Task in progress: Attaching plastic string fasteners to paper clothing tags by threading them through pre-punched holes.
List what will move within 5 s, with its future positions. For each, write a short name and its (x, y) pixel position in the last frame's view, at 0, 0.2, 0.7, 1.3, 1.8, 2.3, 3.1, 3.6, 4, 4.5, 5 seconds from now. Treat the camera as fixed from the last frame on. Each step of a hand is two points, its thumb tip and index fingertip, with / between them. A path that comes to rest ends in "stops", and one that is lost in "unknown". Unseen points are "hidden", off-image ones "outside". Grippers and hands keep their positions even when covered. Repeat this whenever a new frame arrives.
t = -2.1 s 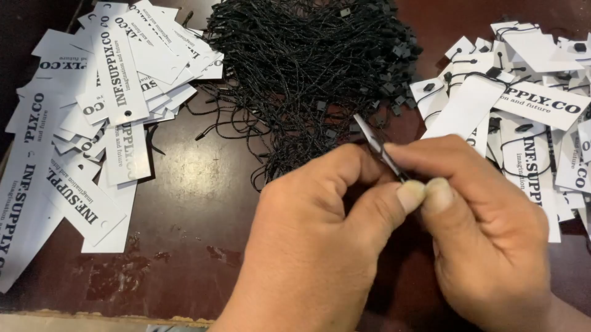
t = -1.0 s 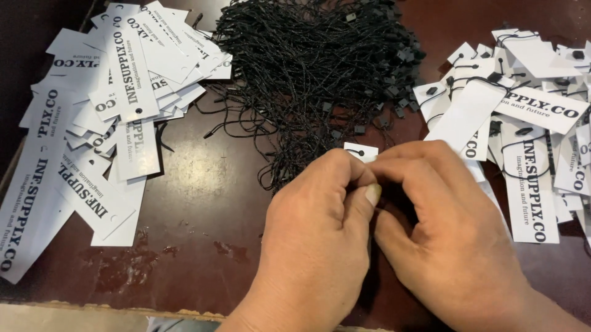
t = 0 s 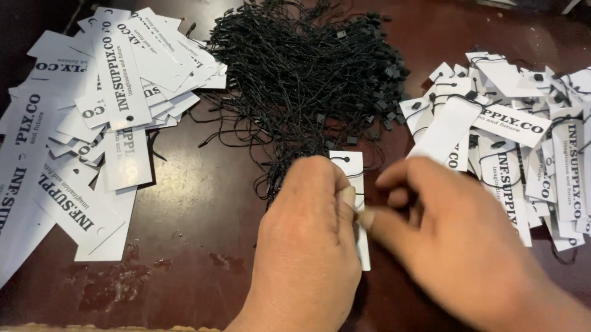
white paper tag with black string: (354, 198) (357, 196) (395, 194) (448, 213) (469, 169) (547, 112) (529, 125) stops
black string fastener: hidden hidden hidden hidden hidden hidden (352, 162) (365, 154) (394, 128) (390, 131) (346, 199)
left hand: (344, 194)/(340, 200) (332, 184)/(337, 197) (347, 187)/(348, 200) (427, 213)/(433, 203) (382, 190)/(385, 186) (193, 152)/(198, 139) (218, 166)/(221, 161) (214, 162)/(216, 153) (388, 178)/(390, 64) (260, 112)/(281, 143) (325, 163)/(316, 175)
right hand: (370, 221)/(377, 182) (366, 247)/(375, 194) (403, 207)/(411, 190) (454, 218)/(381, 190) (477, 167)/(488, 152) (485, 136)/(472, 104) (360, 161)/(360, 159) (376, 147)/(385, 158) (413, 130)/(399, 119) (529, 141)/(517, 129) (431, 187)/(431, 136)

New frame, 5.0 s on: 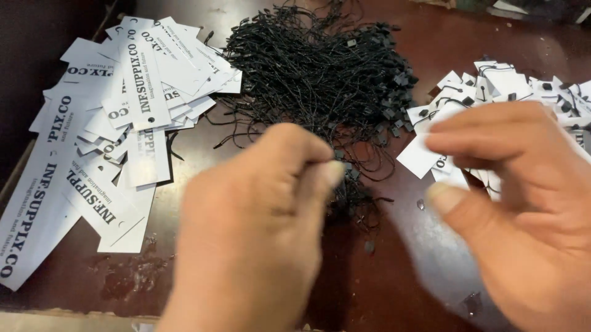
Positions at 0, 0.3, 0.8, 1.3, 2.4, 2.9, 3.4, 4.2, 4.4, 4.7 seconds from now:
white printed paper tag: (144, 76) (144, 76) (144, 76) (144, 76) (135, 59) (149, 62) (330, 158) (397, 176) (398, 187) (411, 185)
black string fastener: (356, 198) (370, 194) (345, 216) (358, 229) (368, 232) (375, 238) (353, 211) (407, 237) (418, 242) hidden
left hand: (335, 163)/(327, 175) (364, 198)/(339, 196) (299, 162)/(284, 163) (166, 127)/(115, 123) (163, 101)/(87, 89) (135, 96)/(117, 78) (294, 152)/(322, 92) (401, 192)/(405, 152) (411, 198)/(410, 168) (417, 198)/(423, 169)
right hand: (437, 188)/(437, 140) (351, 227)/(338, 186) (352, 217)/(346, 220) (364, 201)/(360, 209) (382, 201)/(376, 208) (390, 206)/(381, 204) (400, 165)/(390, 166) (402, 177)/(407, 191) (415, 183)/(413, 195) (413, 193)/(424, 227)

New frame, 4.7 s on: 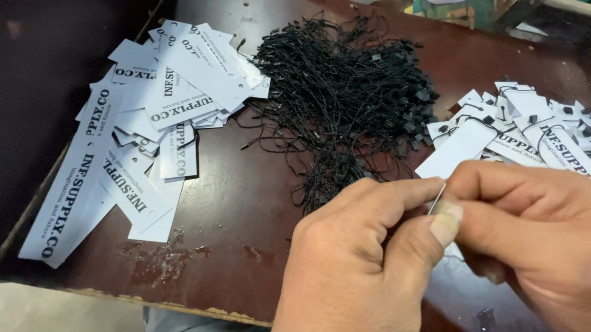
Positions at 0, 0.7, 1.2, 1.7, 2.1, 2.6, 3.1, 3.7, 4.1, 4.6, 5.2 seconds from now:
white printed paper tag: (438, 199) (438, 199) (505, 276) (481, 287) (448, 265) (516, 211) (493, 243) (504, 210) (532, 199) (523, 212) (447, 169)
black string fastener: hidden hidden hidden hidden hidden (448, 159) (451, 169) (470, 159) (483, 161) (488, 168) (439, 163)
left hand: (449, 212)/(454, 185) (455, 213)/(458, 187) (452, 216)/(451, 206) (430, 222)/(433, 223) (408, 201)/(386, 205) (377, 180)/(378, 169) (421, 209)/(412, 215) (420, 187)/(422, 194) (421, 216)/(403, 235) (423, 200)/(413, 215) (434, 190)/(429, 203)
right hand: (436, 207)/(444, 241) (447, 196)/(460, 196) (458, 213)/(449, 232) (442, 208)/(428, 223) (426, 196)/(419, 211) (471, 169)/(452, 176) (451, 181)/(426, 153) (491, 155)/(456, 122) (516, 142)/(480, 117) (536, 155)/(451, 153) (454, 187)/(431, 176)

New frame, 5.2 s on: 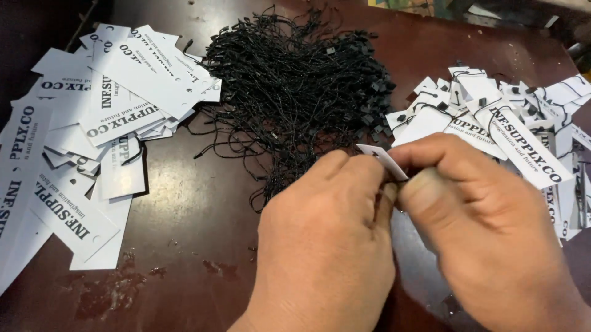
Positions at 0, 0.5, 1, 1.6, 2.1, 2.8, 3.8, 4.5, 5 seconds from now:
white printed paper tag: (388, 164) (411, 192) (413, 197) (405, 189) (530, 133) (503, 134) stops
black string fastener: (380, 159) (394, 158) (399, 164) (394, 163) (519, 102) (500, 111) stops
black string fastener: hidden hidden hidden hidden hidden hidden (347, 203) (451, 135) (346, 187)
left hand: (384, 185)/(379, 198) (385, 169)/(389, 182) (391, 178)/(389, 188) (399, 183)/(387, 194) (292, 173)/(288, 188) (243, 167)/(244, 166) (277, 186)/(272, 162) (352, 156)/(356, 169) (312, 185)/(314, 207)
right hand: (403, 179)/(382, 169) (425, 156)/(385, 160) (426, 151)/(382, 172) (421, 161)/(384, 174) (541, 101)/(550, 75) (354, 224)/(345, 198) (360, 204)/(360, 204) (529, 156)/(527, 127) (478, 198)/(465, 151)

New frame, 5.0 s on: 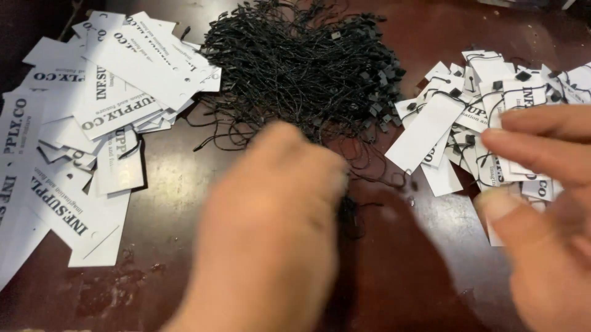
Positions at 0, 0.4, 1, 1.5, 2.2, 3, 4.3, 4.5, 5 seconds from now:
white printed paper tag: (146, 70) (146, 70) (146, 70) (218, 127) (327, 212) (411, 180) (408, 196) (412, 189) (401, 194)
black string fastener: (356, 180) (380, 188) (364, 193) (366, 198) (405, 220) (418, 243) (435, 243) (422, 240) (424, 246)
left hand: (320, 178)/(322, 201) (368, 195)/(373, 181) (215, 105)/(161, 69) (122, 33)/(118, 54) (324, 110)/(319, 81) (404, 198)/(420, 176) (414, 221)/(413, 188) (410, 204)/(419, 198) (405, 194)/(414, 203)
right hand: (496, 191)/(483, 141) (388, 205)/(371, 185) (381, 194)/(380, 193) (378, 197)/(377, 199) (405, 176)/(404, 175) (406, 174)/(415, 184) (415, 173)/(414, 179) (405, 187)/(409, 196) (400, 189)/(407, 210)

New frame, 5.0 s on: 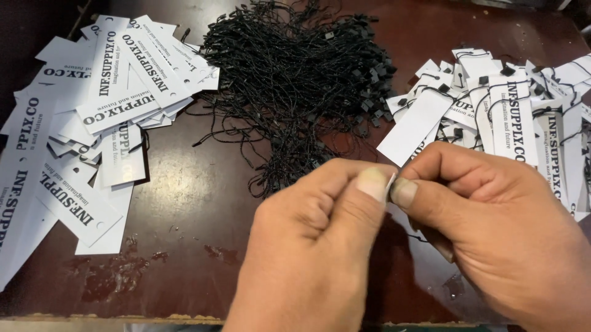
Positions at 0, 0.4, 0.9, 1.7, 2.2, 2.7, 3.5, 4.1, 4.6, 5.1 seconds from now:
white printed paper tag: (391, 184) (458, 260) (408, 209) (457, 193) (425, 174) (421, 154) (447, 173) (445, 179) (560, 110) (488, 126)
black string fastener: (414, 235) (394, 201) (367, 156) (415, 139) (405, 150) (403, 140) (422, 134) (425, 150) (559, 79) hidden
left hand: (392, 182)/(400, 191) (395, 183)/(387, 194) (307, 104)/(292, 108) (404, 178)/(407, 176) (401, 172)/(402, 183) (409, 173)/(400, 177) (412, 175)/(402, 183) (419, 179)/(411, 186) (284, 134)/(292, 140) (201, 137)/(210, 138)
right hand: (391, 181)/(398, 201) (396, 188)/(395, 207) (408, 168)/(405, 184) (463, 137)/(438, 139) (433, 172)/(403, 170) (434, 165)/(415, 140) (454, 148)/(446, 132) (445, 162)/(427, 153) (558, 108)/(570, 92) unknown

